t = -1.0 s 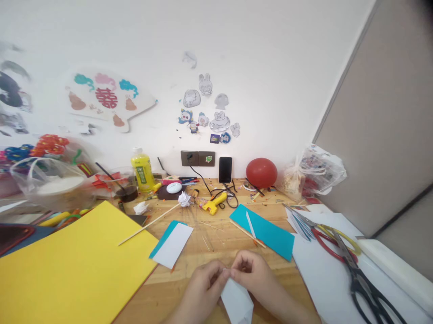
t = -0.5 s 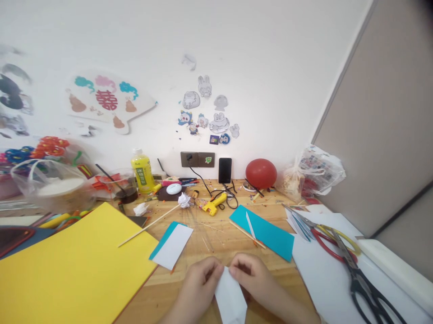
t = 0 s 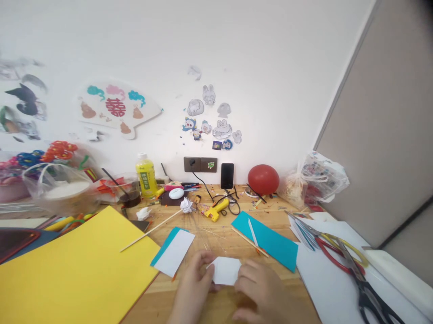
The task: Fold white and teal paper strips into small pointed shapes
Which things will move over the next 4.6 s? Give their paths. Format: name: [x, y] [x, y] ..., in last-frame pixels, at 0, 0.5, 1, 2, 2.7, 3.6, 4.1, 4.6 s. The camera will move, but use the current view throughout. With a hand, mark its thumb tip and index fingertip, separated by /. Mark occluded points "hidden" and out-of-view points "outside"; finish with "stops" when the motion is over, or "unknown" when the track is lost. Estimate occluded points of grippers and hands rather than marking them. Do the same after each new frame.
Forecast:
left hand: [217, 264]/[213, 259] [213, 288]/[225, 275] [215, 280]/[221, 283] [216, 276]/[219, 288] [214, 273]/[216, 282] [212, 276]/[206, 284] [214, 271]/[205, 283] [217, 273]/[214, 284]
right hand: [234, 311]/[240, 297] [241, 287]/[243, 281] [243, 273]/[245, 283] [244, 270]/[243, 274] [241, 268]/[242, 274] [243, 279]/[238, 284] [248, 280]/[246, 289] [246, 277]/[248, 289]

